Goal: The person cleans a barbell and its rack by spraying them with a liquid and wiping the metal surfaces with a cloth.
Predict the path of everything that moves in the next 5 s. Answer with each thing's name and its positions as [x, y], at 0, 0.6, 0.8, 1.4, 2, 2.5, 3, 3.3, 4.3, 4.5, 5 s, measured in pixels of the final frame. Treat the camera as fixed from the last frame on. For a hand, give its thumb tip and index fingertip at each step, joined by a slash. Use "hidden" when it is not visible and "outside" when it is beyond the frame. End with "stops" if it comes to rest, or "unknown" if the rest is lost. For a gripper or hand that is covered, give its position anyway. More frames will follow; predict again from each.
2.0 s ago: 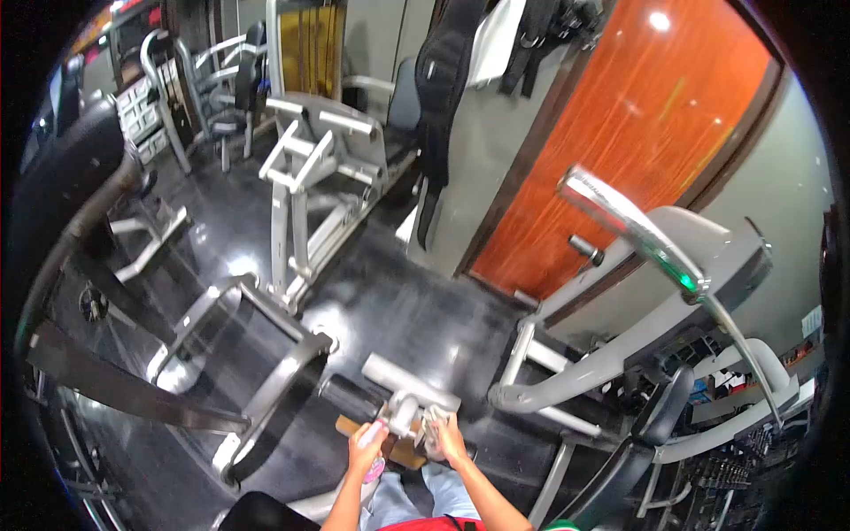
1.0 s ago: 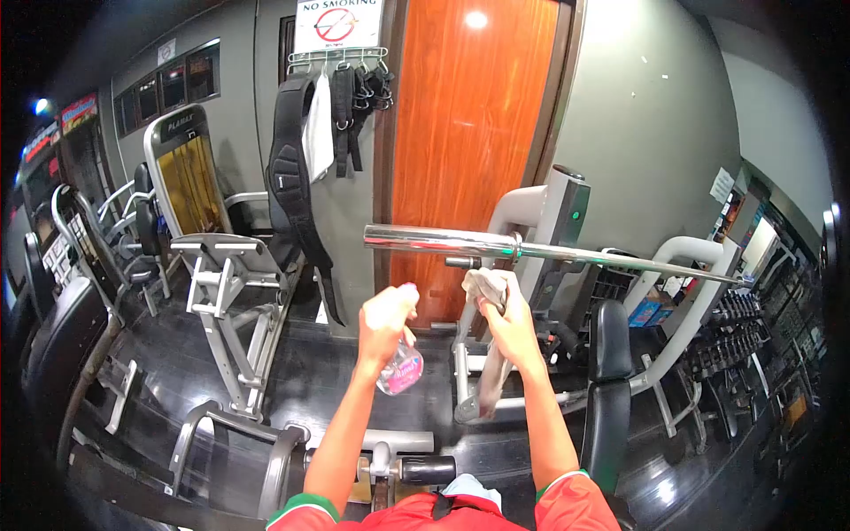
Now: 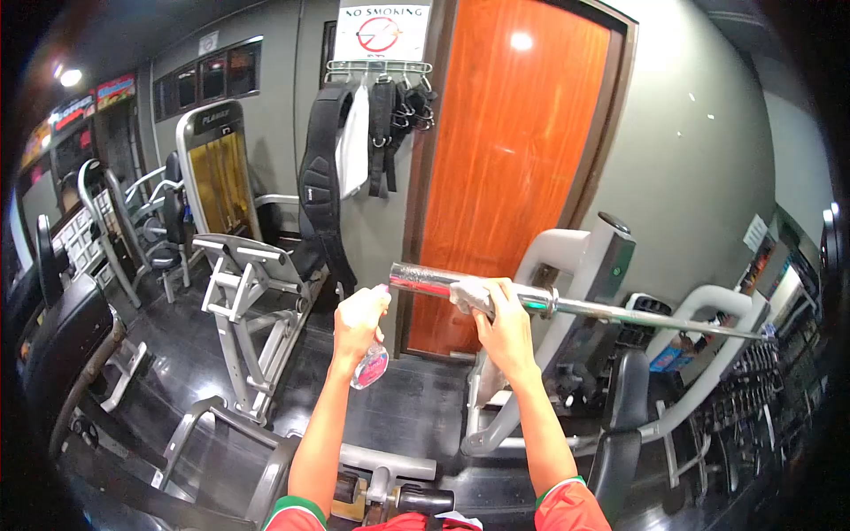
pink spray bottle: [371, 358] [380, 350] [383, 335] [357, 316] [373, 285] [379, 284] [374, 285] [379, 291] [418, 303] [413, 309] [413, 301]
gray cleaning cloth: [471, 303] [430, 304] [458, 296] [435, 321] [442, 330] [442, 310] [456, 315] [433, 283] [453, 269] [493, 309] [477, 283]
left hand: [385, 297]/[386, 309] [380, 303]/[380, 301] [387, 284]/[382, 282] [361, 280]/[367, 277] [401, 284]/[398, 269] [403, 276]/[396, 267] [403, 269]/[393, 270] [406, 288]/[400, 262] [441, 292]/[438, 288] [435, 287]/[432, 290] [435, 292]/[432, 292]
right hand: [476, 309]/[480, 286] [419, 271]/[418, 258] [455, 287]/[447, 269] [447, 309]/[440, 290] [456, 322]/[446, 299] [444, 308]/[451, 283] [461, 301]/[474, 283] [432, 289]/[442, 269] [449, 274]/[462, 265] [494, 281]/[507, 276] [479, 290]/[486, 276]

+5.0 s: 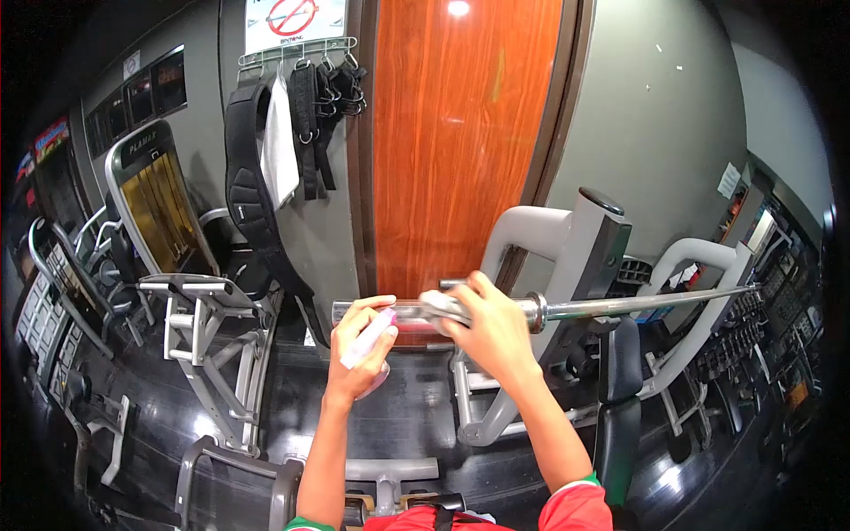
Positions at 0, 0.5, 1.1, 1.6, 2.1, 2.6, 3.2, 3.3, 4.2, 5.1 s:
pink spray bottle: [368, 348] [366, 350] [367, 380] [373, 379] [375, 383] [389, 384] [434, 378] [433, 375] [433, 340] [428, 359]
gray cleaning cloth: [444, 311] [448, 343] [463, 368] [493, 357] [466, 372] [501, 353] [523, 342] [527, 338] [541, 321] [534, 312]
left hand: [393, 331]/[389, 331] [392, 332]/[389, 329] [391, 316]/[392, 303] [395, 319]/[393, 308] [395, 324]/[391, 302] [406, 327]/[404, 319] [462, 319]/[462, 311] [464, 322]/[464, 315] [459, 325]/[453, 323] [456, 323]/[453, 322]
right hand: [448, 319]/[454, 299] [446, 339]/[459, 321] [479, 343]/[493, 332] [494, 345]/[511, 340] [503, 340]/[508, 339] [504, 340]/[520, 325] [527, 303]/[532, 287] [522, 295]/[525, 283] [525, 289]/[522, 281] [538, 313]/[538, 289]

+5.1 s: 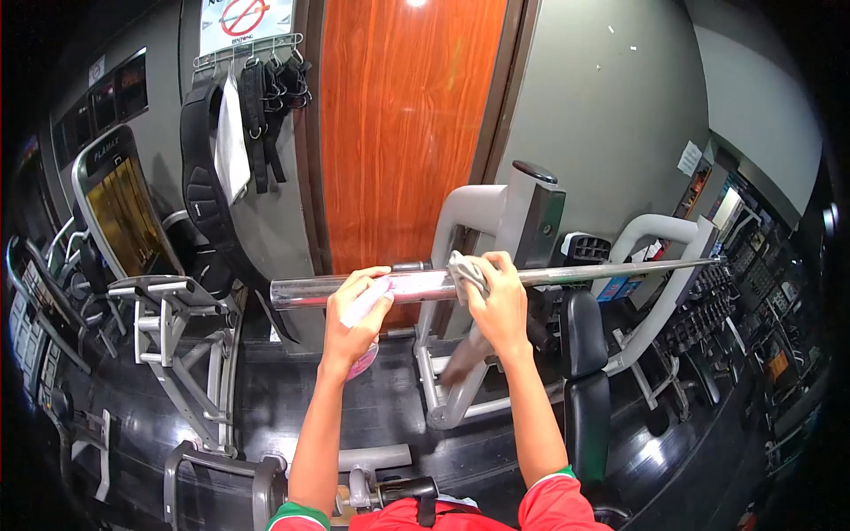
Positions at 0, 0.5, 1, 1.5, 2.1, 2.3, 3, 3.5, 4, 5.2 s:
pink spray bottle: [363, 332] [371, 331] [434, 337] [437, 309] [439, 306] [441, 306] [436, 309] [474, 321] [451, 325] [440, 314]
gray cleaning cloth: [466, 281] [505, 337] [466, 290] [476, 334] [476, 330] [486, 300] [485, 315] [534, 314] [492, 268] [491, 280]
left hand: [386, 295]/[385, 295] [392, 297]/[391, 296] [458, 291]/[459, 283] [461, 294]/[457, 291] [460, 296]/[459, 293] [459, 296]/[457, 293] [460, 300]/[457, 297] [490, 305]/[481, 311] [474, 306]/[467, 307] [467, 293]/[462, 296]
right hand: [470, 283]/[469, 259] [522, 304]/[525, 288] [468, 311]/[468, 282] [471, 337]/[480, 317] [480, 329]/[483, 313] [486, 290]/[488, 277] [498, 322]/[487, 300] [547, 307]/[529, 300] [497, 282]/[494, 267] [495, 301]/[494, 285]

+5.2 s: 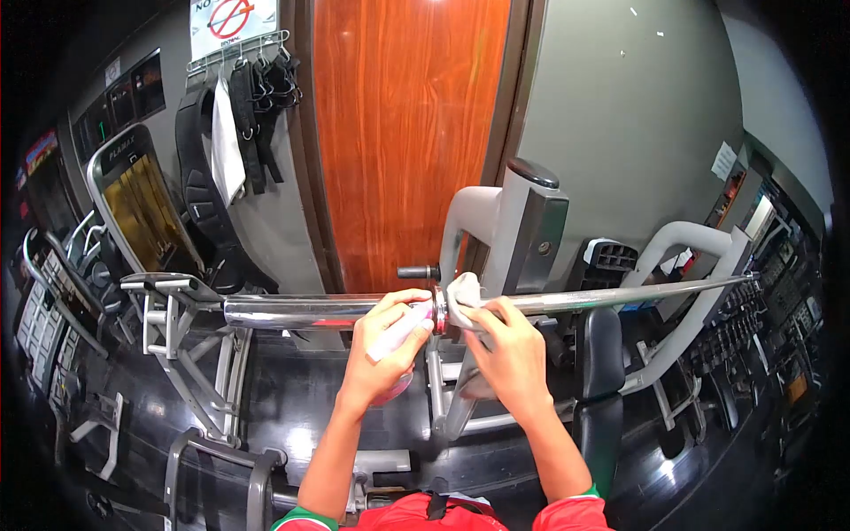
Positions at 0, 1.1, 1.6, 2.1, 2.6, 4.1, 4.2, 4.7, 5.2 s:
pink spray bottle: [394, 348] [397, 341] [398, 341] [396, 342] [397, 343] [508, 330] [496, 336] [484, 338] [481, 336]
gray cleaning cloth: [466, 308] [458, 399] [528, 353] [496, 300] [497, 381] [576, 225] [553, 219] [542, 240] [536, 268]
left hand: [428, 326]/[426, 328] [428, 333]/[424, 331] [428, 331]/[424, 335] [428, 330]/[424, 333] [427, 329]/[425, 329] [524, 251]/[519, 266] [504, 259]/[507, 273] [463, 268]/[486, 257] [464, 270]/[490, 264]
right hand: [470, 334]/[469, 315] [510, 329]/[497, 324] [533, 340]/[535, 322] [494, 312]/[504, 306] [529, 316]/[536, 305] [572, 232]/[572, 203] [555, 239]/[553, 214] [547, 255]/[543, 246] [549, 277]/[540, 269]

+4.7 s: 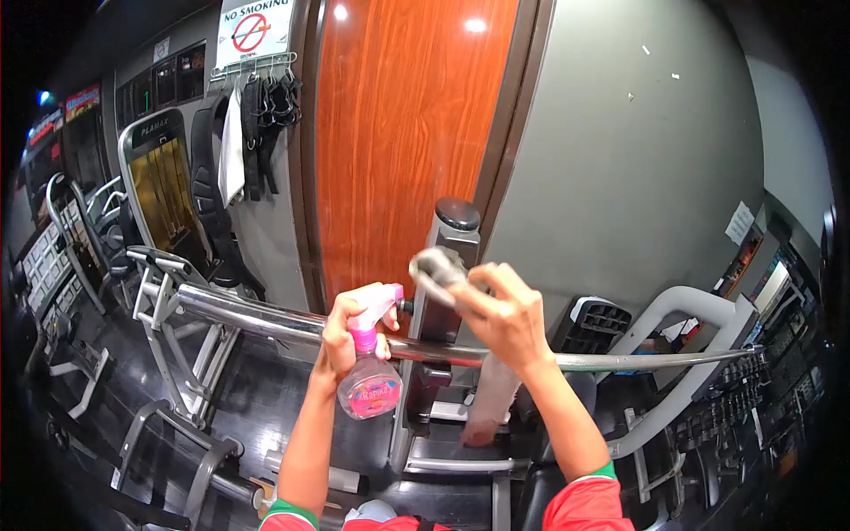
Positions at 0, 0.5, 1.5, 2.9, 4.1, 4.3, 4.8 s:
pink spray bottle: [369, 372] [370, 370] [341, 342] [356, 203] [327, 231] [322, 247] [327, 249]
gray cleaning cloth: [452, 285] [447, 315] [496, 302] [476, 223] [453, 278] [432, 233] [434, 238]
left hand: [355, 299]/[395, 294] [362, 302]/[401, 302] [358, 241]/[397, 266] [405, 172]/[407, 204] [362, 204]/[365, 235] [354, 228]/[352, 257] [362, 228]/[360, 258]
right hand: [458, 302]/[449, 291] [463, 326]/[450, 316] [481, 275]/[476, 253] [473, 226]/[476, 221] [435, 222]/[439, 221] [440, 235]/[443, 238] [447, 238]/[444, 238]

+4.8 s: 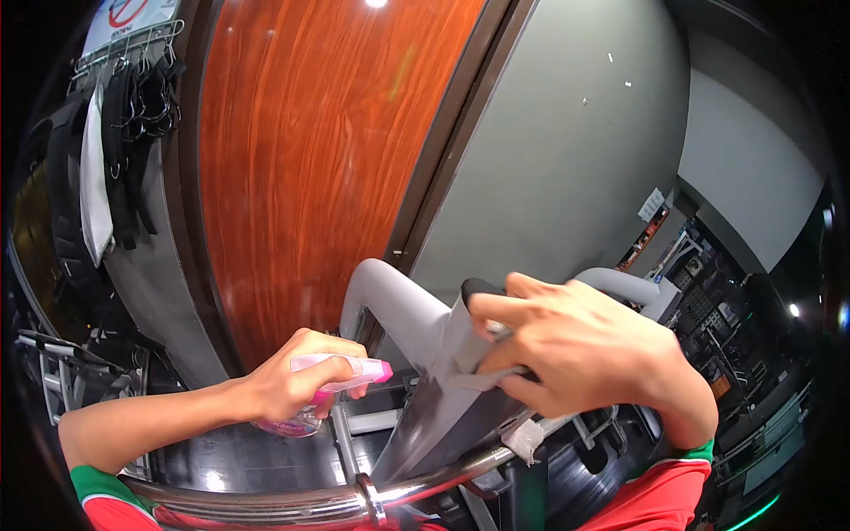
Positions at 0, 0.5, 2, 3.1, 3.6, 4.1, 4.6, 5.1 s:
pink spray bottle: [308, 401] [323, 409] [320, 438] [330, 454] [320, 440] [317, 435] [324, 438] [342, 429]
gray cleaning cloth: [489, 372] [530, 422] [532, 423] [513, 441] [478, 406] [493, 424] [515, 432] [523, 434]
left hand: [360, 364]/[357, 395] [353, 368]/[374, 389] [345, 394]/[370, 411] [355, 417]/[375, 434] [335, 388]/[359, 409] [330, 387]/[354, 405] [342, 403]/[363, 421] [392, 392]/[389, 412]
right hand: [518, 377]/[502, 368] [462, 339]/[463, 329] [463, 423]/[473, 418] [449, 452]/[458, 447] [415, 408]/[419, 399] [429, 421]/[432, 414] [466, 452]/[472, 449] [483, 461]/[490, 453]

